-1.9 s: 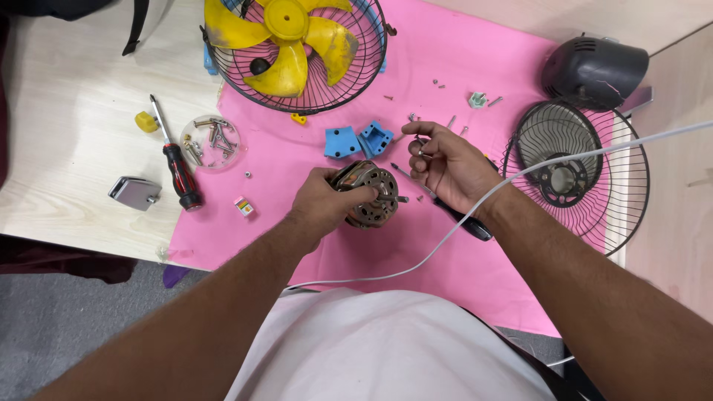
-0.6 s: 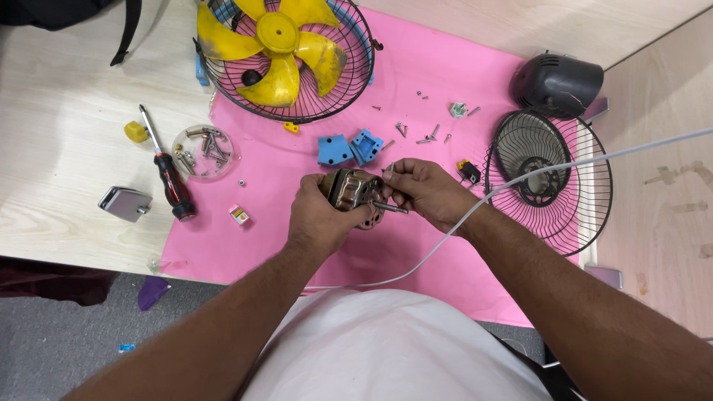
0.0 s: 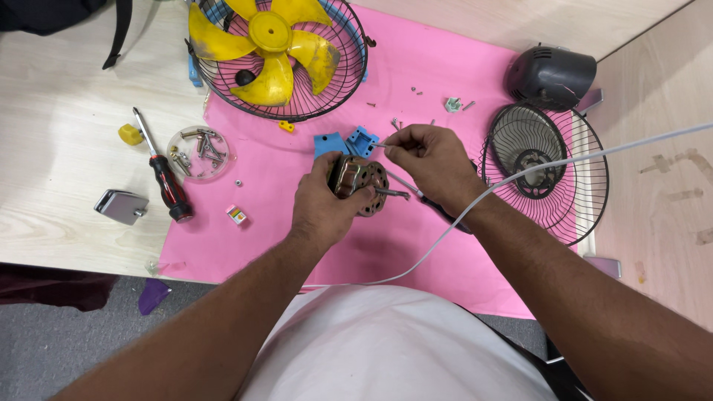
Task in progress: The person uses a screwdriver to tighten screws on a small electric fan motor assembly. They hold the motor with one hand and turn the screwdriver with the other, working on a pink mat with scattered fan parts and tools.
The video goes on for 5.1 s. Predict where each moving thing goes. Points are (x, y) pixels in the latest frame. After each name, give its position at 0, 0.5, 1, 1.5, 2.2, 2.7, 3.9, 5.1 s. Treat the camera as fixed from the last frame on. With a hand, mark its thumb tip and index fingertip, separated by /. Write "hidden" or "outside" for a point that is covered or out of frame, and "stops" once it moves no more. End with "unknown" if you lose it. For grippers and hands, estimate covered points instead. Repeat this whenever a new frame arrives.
metal fan motor: (360, 185) (367, 175) (368, 174) (370, 176) (356, 205) (350, 204) (355, 219) (347, 209)
left hand: (371, 196)/(338, 158) (385, 186)/(349, 148) (391, 189)/(356, 149) (392, 194)/(356, 147) (370, 224)/(339, 173) (364, 230)/(334, 179) (374, 158)/(372, 147) (349, 183)/(335, 172)
right hand: (387, 153)/(388, 151) (382, 147)/(384, 142) (379, 152)/(384, 144) (380, 152)/(377, 148) (397, 154)/(386, 156) (393, 162)/(379, 161) (391, 145)/(373, 138) (375, 203)/(378, 203)

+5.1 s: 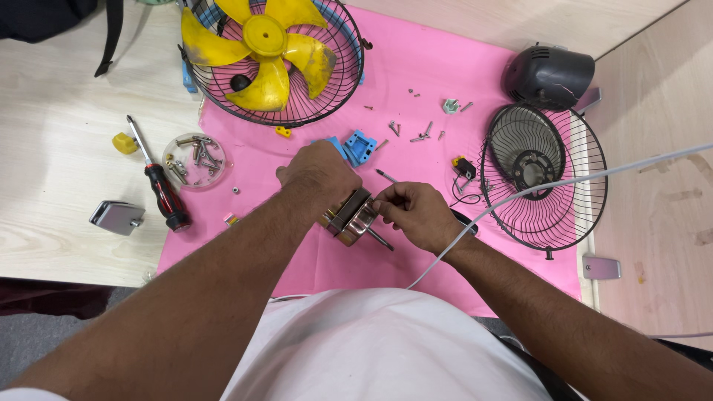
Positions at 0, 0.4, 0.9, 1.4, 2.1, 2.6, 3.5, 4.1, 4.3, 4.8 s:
left hand: (350, 188)/(336, 178) (350, 189)/(334, 172) (352, 187)/(332, 179) (354, 189)/(335, 179) (355, 188)/(333, 184) (343, 199)/(350, 192) (354, 184)/(346, 187) (356, 183)/(345, 184) (356, 184)/(348, 184) (357, 185)/(350, 188)

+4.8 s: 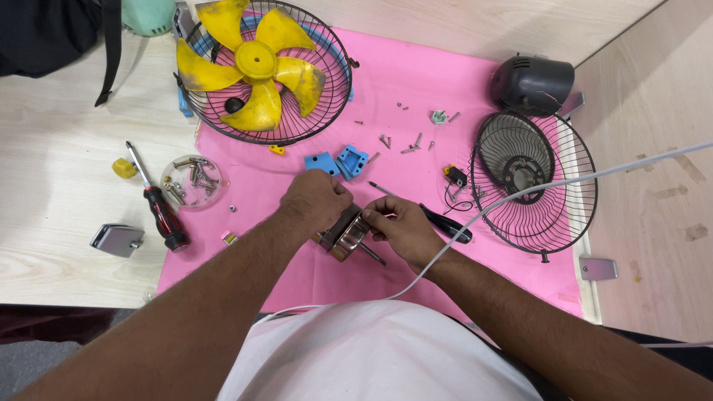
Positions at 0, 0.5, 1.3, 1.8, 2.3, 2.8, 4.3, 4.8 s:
left hand: (348, 200)/(342, 202) (359, 207)/(346, 204) (358, 220)/(347, 207) (348, 202)/(342, 206) (343, 207)/(342, 212) (339, 205)/(332, 202) (354, 217)/(336, 213) (360, 230)/(339, 210)

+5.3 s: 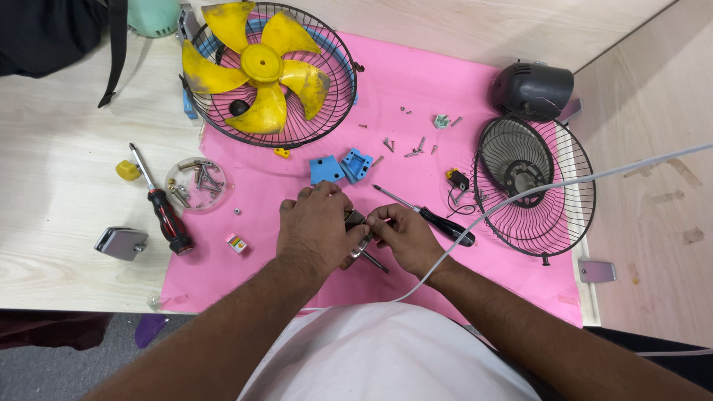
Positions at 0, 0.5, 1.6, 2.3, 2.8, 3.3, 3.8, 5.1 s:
metal fan motor: (353, 232) (355, 230) (368, 230) (365, 230) (365, 231) (365, 222) (362, 224) (353, 219)
black-handled screwdriver: (426, 214) (426, 214) (426, 214) (426, 214) (426, 214) (426, 214) (428, 210) (436, 199)
left hand: (363, 234)/(344, 213) (362, 230)/(345, 210) (372, 228)/(358, 210) (372, 226)/(356, 214) (370, 227)/(356, 213) (382, 240)/(350, 203) (372, 251)/(350, 206) (367, 230)/(335, 193)
right hand: (370, 221)/(368, 223) (372, 222)/(368, 222) (391, 242)/(380, 214) (390, 244)/(378, 216) (389, 244)/(377, 215) (403, 229)/(400, 195) (440, 234)/(446, 199) (466, 232)/(460, 206)

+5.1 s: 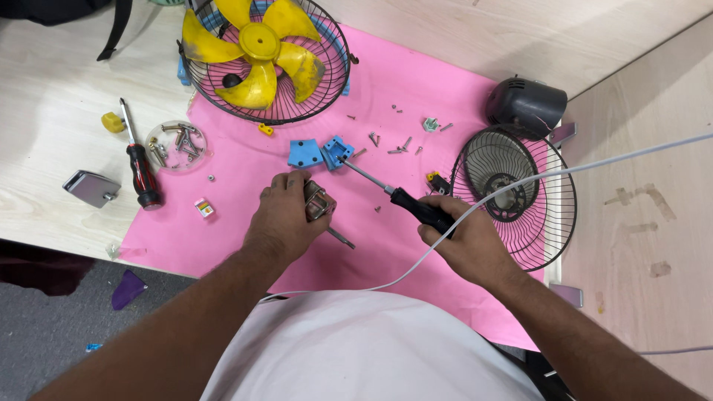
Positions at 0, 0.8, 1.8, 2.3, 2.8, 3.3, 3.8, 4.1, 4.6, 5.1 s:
black-handled screwdriver: (402, 198) (387, 204) (384, 208) (380, 210) (382, 211) (380, 211) (379, 206) (376, 208) (388, 212) (389, 202)
right hand: (421, 232)/(422, 208) (420, 235)/(412, 201) (418, 237)/(405, 204) (410, 238)/(403, 214) (411, 240)/(409, 216) (409, 244)/(408, 214) (410, 237)/(404, 206) (406, 239)/(401, 209) (420, 228)/(412, 221) (416, 229)/(416, 206)

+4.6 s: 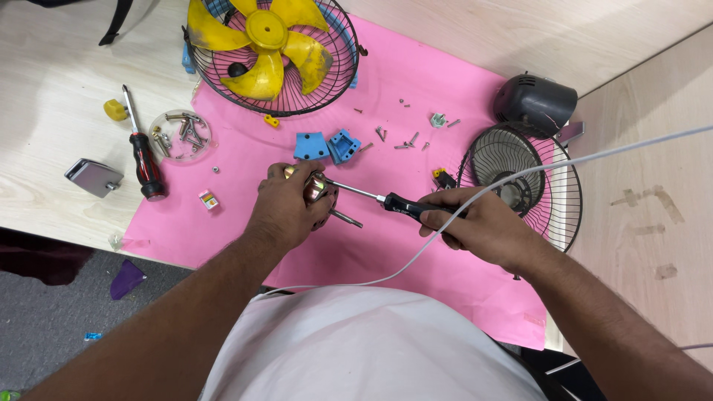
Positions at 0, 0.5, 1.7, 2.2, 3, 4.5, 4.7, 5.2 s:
black-handled screwdriver: (394, 203) (395, 192) (383, 195) (382, 194) (379, 192) (379, 191) (376, 201) (385, 205)
left hand: (334, 202)/(319, 166) (331, 202)/(317, 165) (329, 202)/(315, 164) (329, 202)/(313, 163) (326, 201)/(297, 153) (325, 204)/(280, 153) (328, 202)/(282, 156) (330, 212)/(293, 153)
right hand: (425, 219)/(417, 212) (421, 220)/(421, 198) (414, 230)/(408, 191) (412, 226)/(406, 192) (412, 204)/(411, 190) (413, 225)/(420, 193) (408, 238)/(410, 213) (417, 235)/(411, 214)

